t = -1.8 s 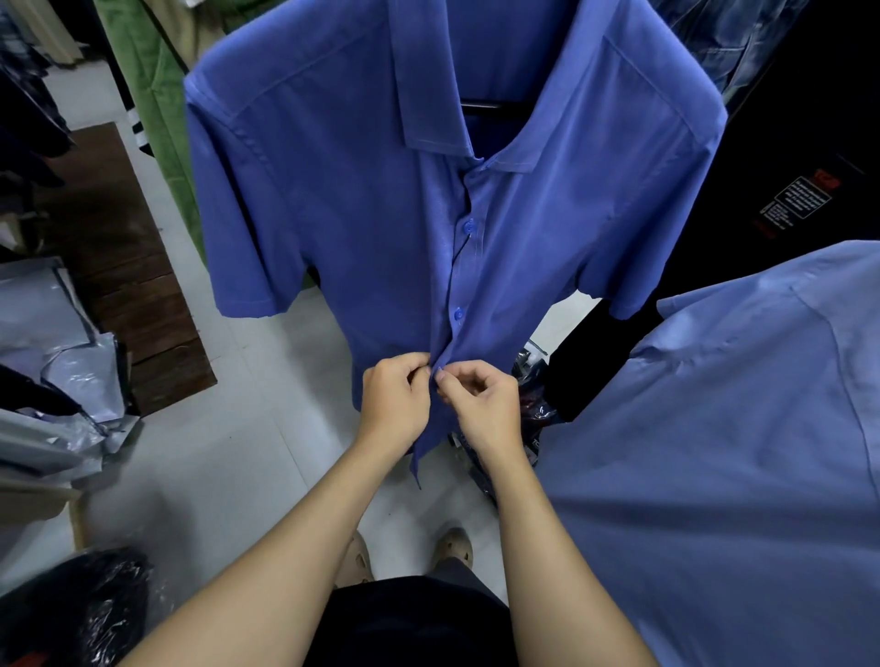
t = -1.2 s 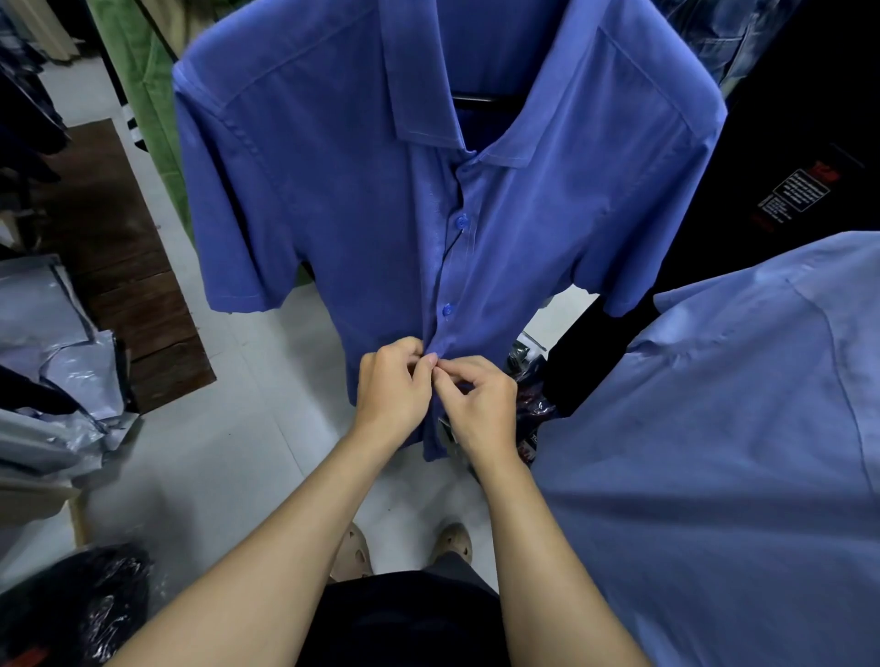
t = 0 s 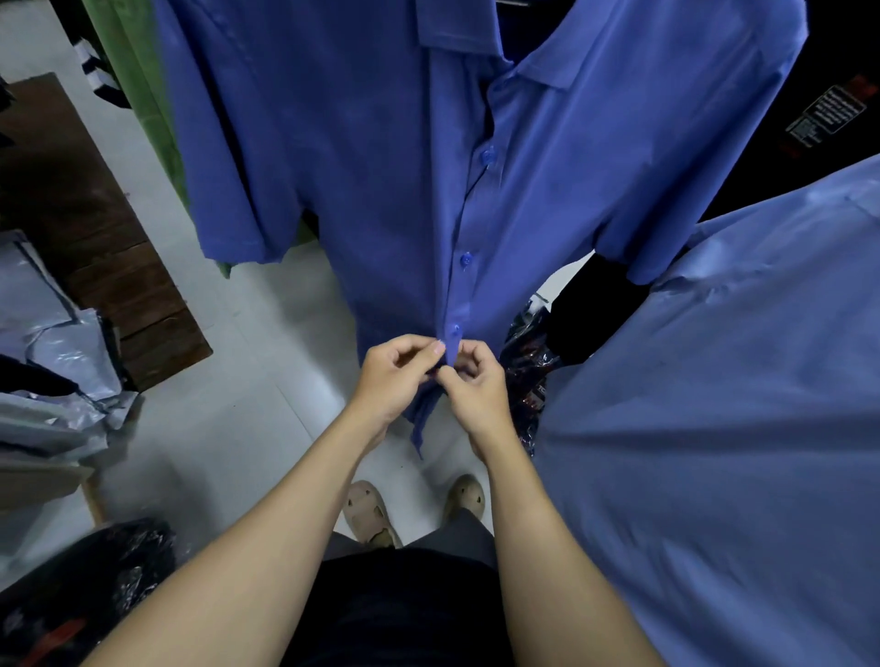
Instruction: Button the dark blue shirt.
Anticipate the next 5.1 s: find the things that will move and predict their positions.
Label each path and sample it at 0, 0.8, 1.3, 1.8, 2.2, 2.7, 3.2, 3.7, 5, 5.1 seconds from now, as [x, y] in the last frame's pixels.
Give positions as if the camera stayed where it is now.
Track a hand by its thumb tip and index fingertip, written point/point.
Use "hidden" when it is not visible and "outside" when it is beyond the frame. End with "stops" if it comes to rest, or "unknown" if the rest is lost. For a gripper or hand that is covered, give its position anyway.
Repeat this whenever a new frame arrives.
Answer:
dark blue short-sleeved shirt: [461, 172] [476, 202] [474, 207] [476, 205] stops
left hand: [434, 347]/[443, 350] [456, 411]/[455, 405] [450, 413]/[456, 412] [456, 412]/[464, 415] [461, 412]/[470, 418] [479, 410]/[480, 414] [475, 414]/[479, 410] [467, 411]/[470, 409] [477, 407]/[485, 406] [480, 408]/[493, 409]
right hand: [440, 376]/[442, 357] [469, 409]/[456, 412] [473, 420]/[469, 424] [474, 415]/[467, 420] [478, 419]/[471, 424] [478, 418]/[477, 417] [484, 413]/[490, 412] [487, 420]/[477, 413] [492, 409]/[490, 404] [491, 405]/[488, 403]

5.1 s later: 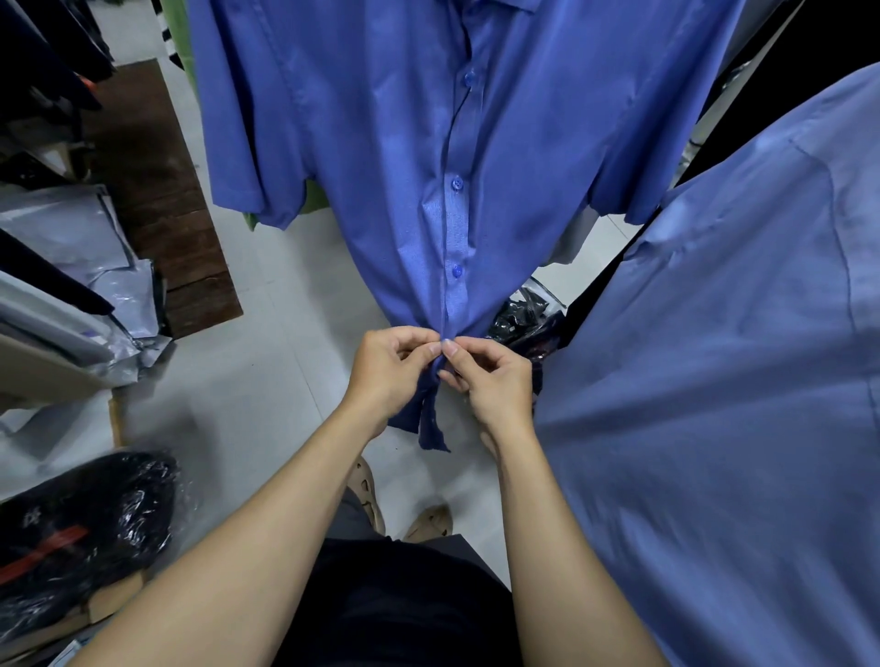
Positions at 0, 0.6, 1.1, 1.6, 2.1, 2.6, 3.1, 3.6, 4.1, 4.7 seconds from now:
dark blue short-sleeved shirt: [454, 144] [454, 150] [454, 152] [457, 163] [445, 180] [436, 215] [432, 238] [421, 227] stops
left hand: [436, 348]/[445, 347] [447, 335]/[444, 353] [439, 336]/[446, 349] [452, 347]/[452, 351] [427, 342]/[424, 351] [390, 433]/[382, 422] [373, 461]/[375, 458] [366, 438]/[368, 445] [372, 447]/[376, 457] [383, 444]/[378, 453]
right hand: [447, 347]/[446, 346] [445, 352]/[447, 352] [449, 350]/[451, 342] [460, 346]/[460, 342] [419, 390]/[425, 379] [398, 429]/[401, 426] [384, 464]/[383, 461] [390, 457]/[387, 460] [393, 455]/[385, 455] [382, 453]/[380, 455]

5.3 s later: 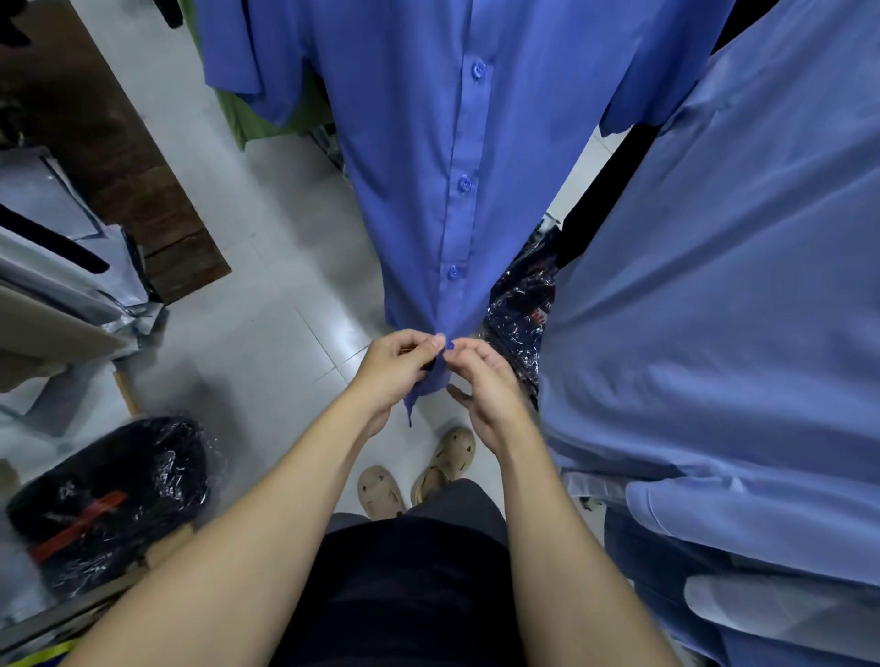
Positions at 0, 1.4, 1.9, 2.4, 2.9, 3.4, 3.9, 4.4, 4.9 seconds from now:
dark blue short-sleeved shirt: [462, 117] [463, 167] [456, 161] [457, 158] [461, 156] [465, 153] [462, 151] [462, 146] outside
left hand: [441, 337]/[446, 352] [408, 391]/[398, 386] [421, 383]/[414, 376] [426, 384]/[426, 383] [421, 379]/[428, 377] [442, 376]/[436, 375] [435, 372]/[433, 373] [438, 367]/[437, 360] [449, 88]/[460, 94]
right hand: [439, 358]/[446, 351] [443, 401]/[447, 390] [438, 399]/[440, 396] [431, 387]/[429, 388] [438, 393]/[425, 386] [445, 387]/[439, 384] [440, 384]/[439, 383] [448, 376]/[445, 372] [502, 102]/[494, 102]

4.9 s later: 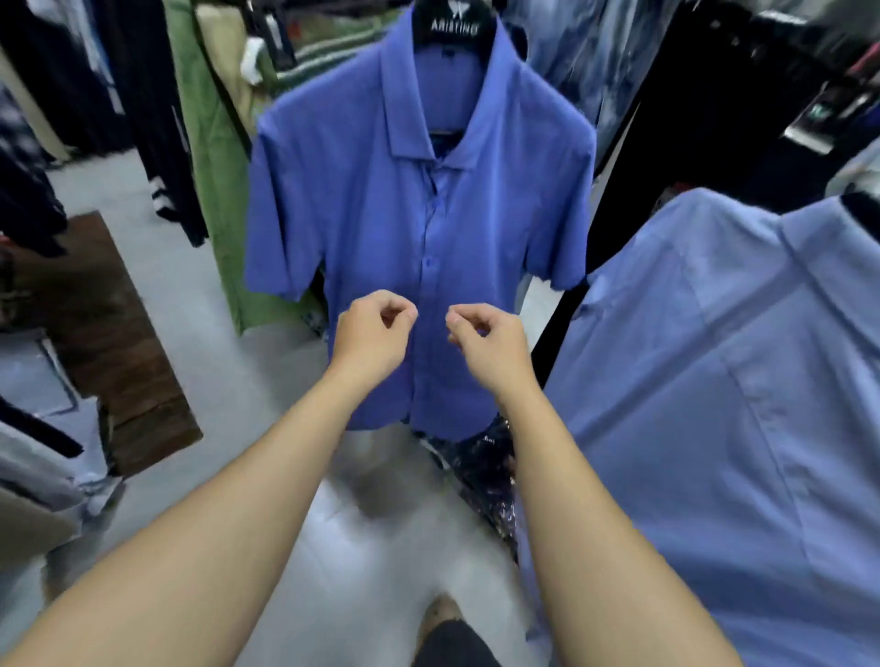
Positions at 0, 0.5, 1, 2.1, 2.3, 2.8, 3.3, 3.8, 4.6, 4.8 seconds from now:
dark blue short-sleeved shirt: [426, 241] [426, 220] [432, 223] [413, 237] [410, 326] [459, 404] [442, 365] [416, 324] [361, 351] [335, 342]
black Aristino hanger: [452, 27] [452, 27] [452, 27] [447, 1] [431, 231] hidden hidden hidden [431, 258] [403, 188]
left hand: [412, 308]/[419, 312] [401, 130]/[434, 94] [421, 95]/[414, 83] [215, 130]/[236, 120] [230, 174]/[241, 164] [375, 406]/[381, 417] [456, 369]/[419, 335] [434, 250]/[425, 276] [392, 174]/[383, 214] [369, 145]/[355, 182]
right hand: [449, 315]/[443, 314] [501, 133]/[469, 85] [475, 106]/[479, 109] [622, 148]/[608, 136] [593, 179]/[574, 177] [492, 347]/[477, 353] [461, 290]/[462, 296] [481, 222]/[479, 209] [388, 237]/[384, 242] [389, 184]/[394, 186]

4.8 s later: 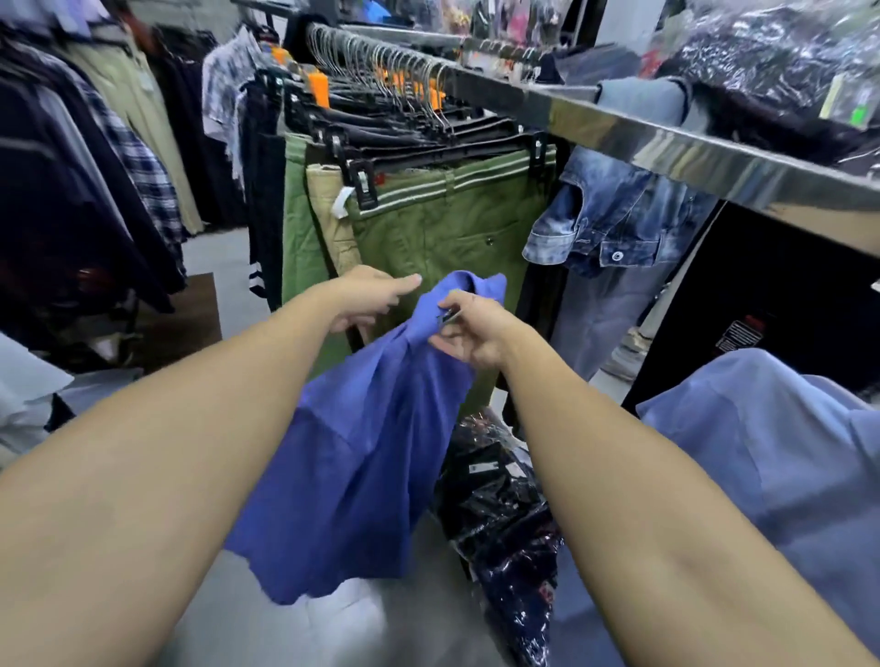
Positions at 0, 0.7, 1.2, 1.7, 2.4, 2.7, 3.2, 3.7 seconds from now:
dark blue short-sleeved shirt: [364, 454] [403, 330] [475, 356] [478, 367] [473, 355] [473, 366] [462, 395] [537, 487]
black Aristino hanger: [451, 315] [504, 179] [547, 195] [532, 193] [522, 198] [521, 197] [556, 194] [802, 302]
left hand: [425, 277]/[409, 303] [458, 180]/[418, 175] [503, 214]/[473, 210] [528, 193]/[482, 195] [392, 193]/[382, 252] [379, 207]/[362, 226] [503, 235]/[516, 245] [597, 309]/[603, 324]
right hand: [439, 310]/[442, 315] [515, 163]/[514, 207] [570, 243]/[593, 244] [539, 259]/[553, 256] [617, 277]/[613, 271] [625, 269]/[616, 251] [524, 161]/[558, 174] [766, 278]/[780, 293]

